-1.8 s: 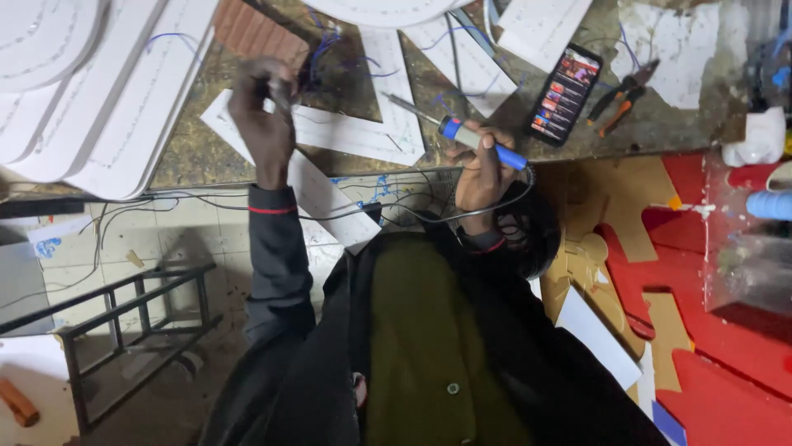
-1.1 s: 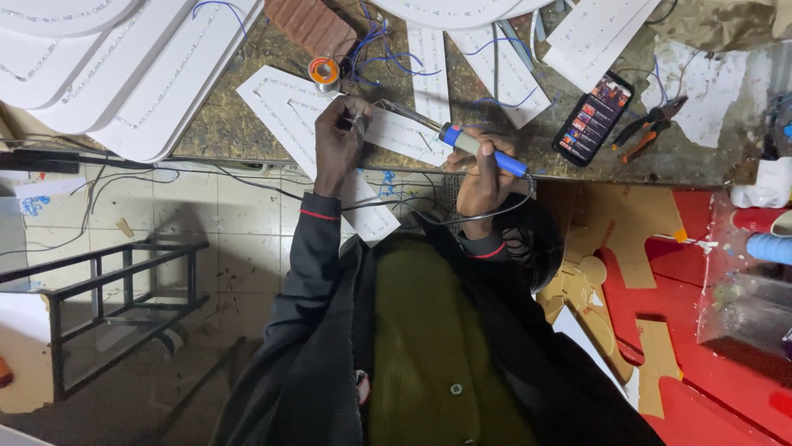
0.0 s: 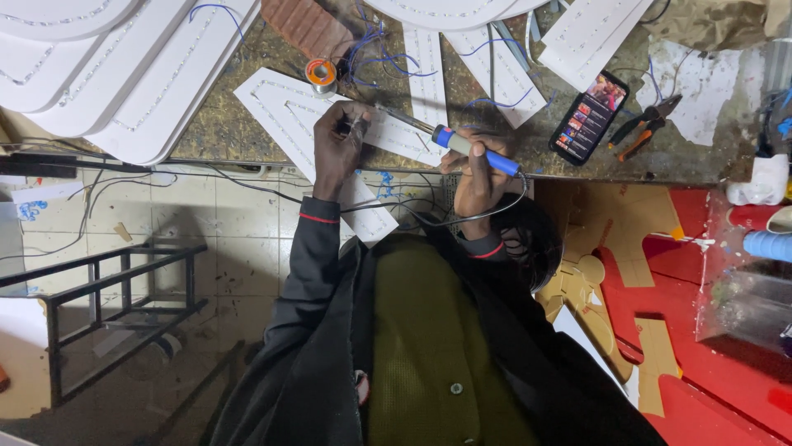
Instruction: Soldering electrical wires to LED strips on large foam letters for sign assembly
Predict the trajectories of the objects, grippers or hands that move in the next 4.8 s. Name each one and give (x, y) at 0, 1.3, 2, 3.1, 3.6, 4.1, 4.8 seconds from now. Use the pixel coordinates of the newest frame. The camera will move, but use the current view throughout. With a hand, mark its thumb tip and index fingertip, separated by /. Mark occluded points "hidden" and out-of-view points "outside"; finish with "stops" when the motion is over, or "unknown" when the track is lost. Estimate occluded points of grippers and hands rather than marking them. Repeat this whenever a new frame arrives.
blue and grey soldering iron: (447, 138) (466, 127) (530, 140) (548, 148) (475, 133) (446, 137) (442, 136)
left hand: (367, 110)/(366, 114) (324, 67)/(328, 73) (445, 60)/(454, 50) (467, 79)/(486, 63) (359, 87)/(351, 91) (369, 104)/(362, 117) (371, 104)/(368, 114)
right hand: (481, 147)/(474, 142) (497, 137)/(492, 134) (545, 155)/(542, 153) (547, 175)/(547, 170) (506, 147)/(501, 143) (481, 149)/(471, 143) (474, 149)/(466, 143)

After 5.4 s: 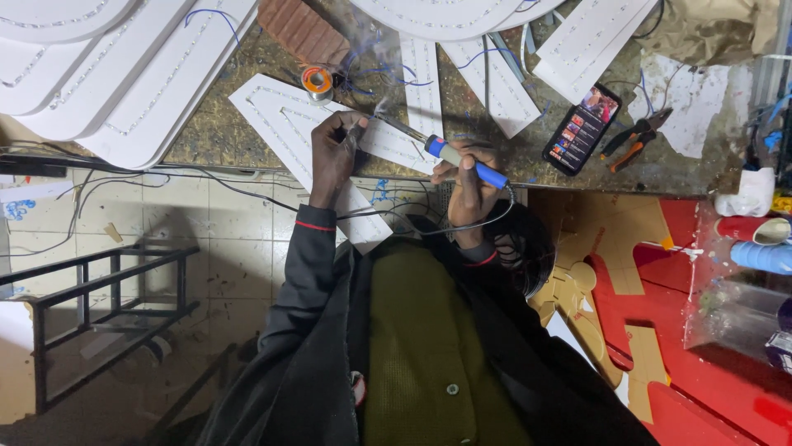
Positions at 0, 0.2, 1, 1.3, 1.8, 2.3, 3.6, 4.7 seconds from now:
blue and grey soldering iron: (438, 147) (438, 148) (441, 145) (445, 144) (451, 140) (504, 142) (476, 134) (438, 148)
short blue wire: hidden hidden hidden hidden hidden hidden (364, 47) (361, 126)
left hand: (369, 115)/(366, 121) (368, 114)/(366, 120) (366, 111)/(365, 120) (362, 108)/(360, 123) (346, 77)/(349, 79) (409, 79)/(427, 72) (346, 51)/(352, 52) (368, 114)/(367, 122)
right hand: (470, 160)/(460, 155) (469, 161)/(461, 156) (472, 158)/(465, 152) (477, 157)/(470, 149) (481, 149)/(476, 149) (521, 164)/(519, 158) (498, 161)/(489, 154) (470, 163)/(463, 155)

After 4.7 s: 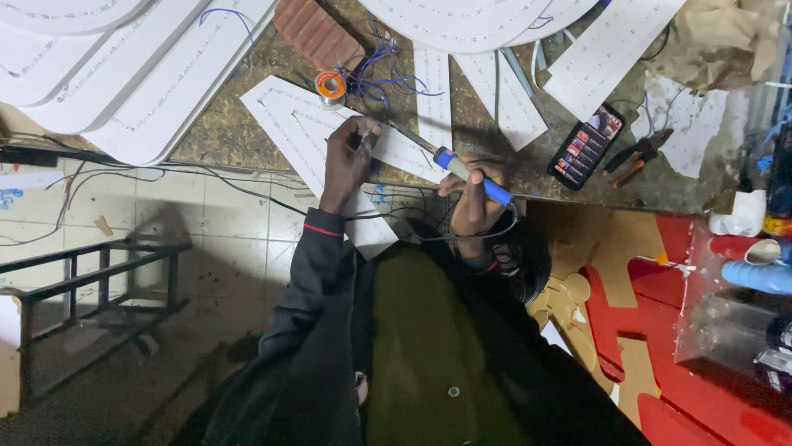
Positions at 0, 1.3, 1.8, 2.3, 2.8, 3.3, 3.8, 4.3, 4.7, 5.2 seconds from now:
blue and grey soldering iron: (447, 160) (447, 161) (447, 160) (451, 151) (464, 152) (453, 164) (437, 177) (436, 157) (455, 158) (425, 173)
orange spool of solder wire: (330, 87) (330, 87) (330, 87) (330, 87) (330, 87) (330, 87) (330, 87) (314, 92) (310, 100) (288, 105)
short blue wire: (371, 134) (373, 136) (373, 135) (368, 151) (344, 169) (365, 69) hidden hidden hidden hidden
left hand: (379, 122)/(377, 130) (381, 129)/(380, 134) (382, 127)/(381, 131) (373, 133)/(375, 142) (336, 126)/(339, 131) (369, 79)/(358, 48) (392, 136)/(401, 129) (287, 125)/(296, 123) (303, 138)/(311, 125) (214, 107)/(224, 91)
right hand: (478, 176)/(471, 168) (479, 175)/(470, 170) (479, 174)/(470, 168) (489, 162)/(484, 158) (474, 176)/(480, 170) (465, 185)/(468, 183) (450, 204)/(453, 197) (429, 189)/(426, 179) (452, 191)/(447, 178) (429, 203)/(428, 196)

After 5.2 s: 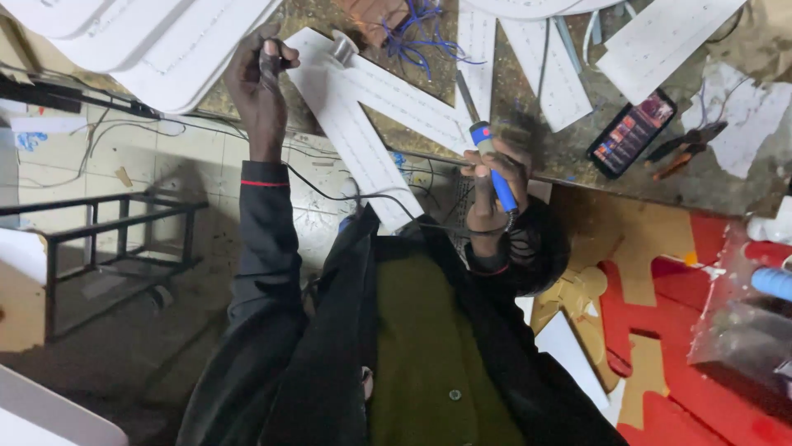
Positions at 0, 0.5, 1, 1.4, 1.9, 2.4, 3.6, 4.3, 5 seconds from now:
blue and grey soldering iron: (481, 135) (412, 107) (356, 75) (355, 63) (414, 86) (413, 96) (389, 95) (403, 98) (411, 116)
orange spool of solder wire: (343, 50) (238, 27) (238, 42) stops
left hand: (268, 43)/(277, 27) (234, 40)/(238, 37) (311, 105)/(317, 101) (309, 106)/(311, 102) (316, 86)/(321, 71) (333, 98)/(338, 68) (330, 112)/(347, 97) (351, 102)/(353, 97) (320, 51)/(323, 49)
right hand: (482, 168)/(481, 161) (399, 145)/(388, 137) (328, 119)/(317, 103) (331, 106)/(322, 102) (382, 114)/(369, 112) (381, 123)/(367, 122) (374, 132)/(368, 119) (406, 135)/(404, 122) (428, 141)/(432, 132)

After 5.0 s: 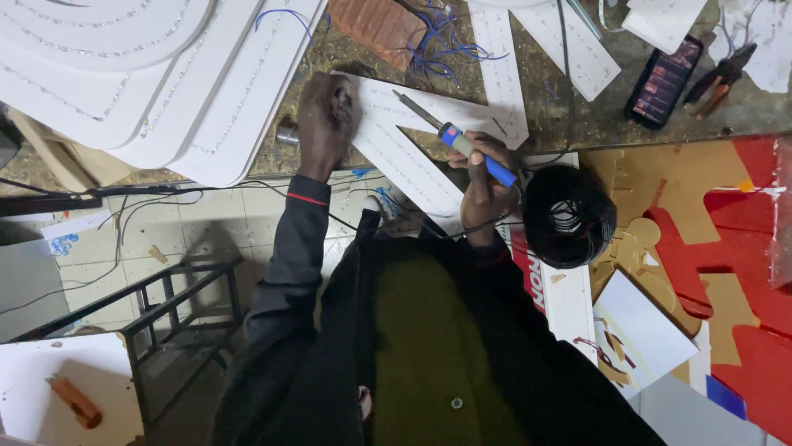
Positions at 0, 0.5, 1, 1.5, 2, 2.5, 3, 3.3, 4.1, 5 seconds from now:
blue and grey soldering iron: (452, 135) (435, 126) (435, 122) stops
left hand: (343, 98)/(346, 95) (347, 93)/(333, 90) (349, 97)/(358, 87) (349, 104)/(359, 90) (357, 100)/(361, 94) (356, 105)/(363, 93) (356, 103)/(363, 94) (347, 120)/(362, 94) (351, 100)/(360, 89) (350, 102)/(361, 89)
right hand: (476, 154)/(475, 144) (459, 140)/(459, 129) (459, 135)/(459, 125) (459, 134)/(458, 125) (460, 135)/(459, 127) (460, 135)/(460, 126) (460, 132)/(460, 124) (462, 131)/(460, 122) stops

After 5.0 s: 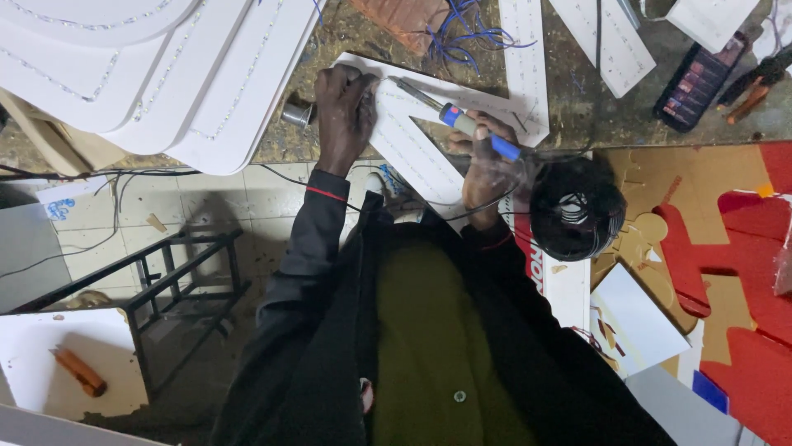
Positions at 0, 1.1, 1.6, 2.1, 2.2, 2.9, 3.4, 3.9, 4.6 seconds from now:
blue and grey soldering iron: (453, 115) (455, 116) (454, 114) (458, 116) (457, 114) (564, 100) (571, 118) (546, 114) (534, 113)
orange spool of solder wire: (298, 111) (298, 111) (298, 111) (298, 111) (298, 111) (298, 111) (298, 111) (294, 131) (312, 126)
left hand: (363, 91)/(375, 77) (362, 89)/(376, 76) (361, 89)/(376, 74) (355, 87)/(360, 79) (355, 89)/(361, 78) (350, 83)/(354, 69) (375, 93)/(367, 69) (352, 106)/(360, 80) (391, 119)/(376, 70)
right hand: (481, 127)/(478, 121) (483, 130)/(481, 118) (484, 130)/(483, 116) (489, 126)/(485, 115) (490, 126)/(486, 115) (582, 133)/(583, 120) (585, 148)/(594, 135) (563, 147)/(571, 136) (552, 147)/(558, 135)

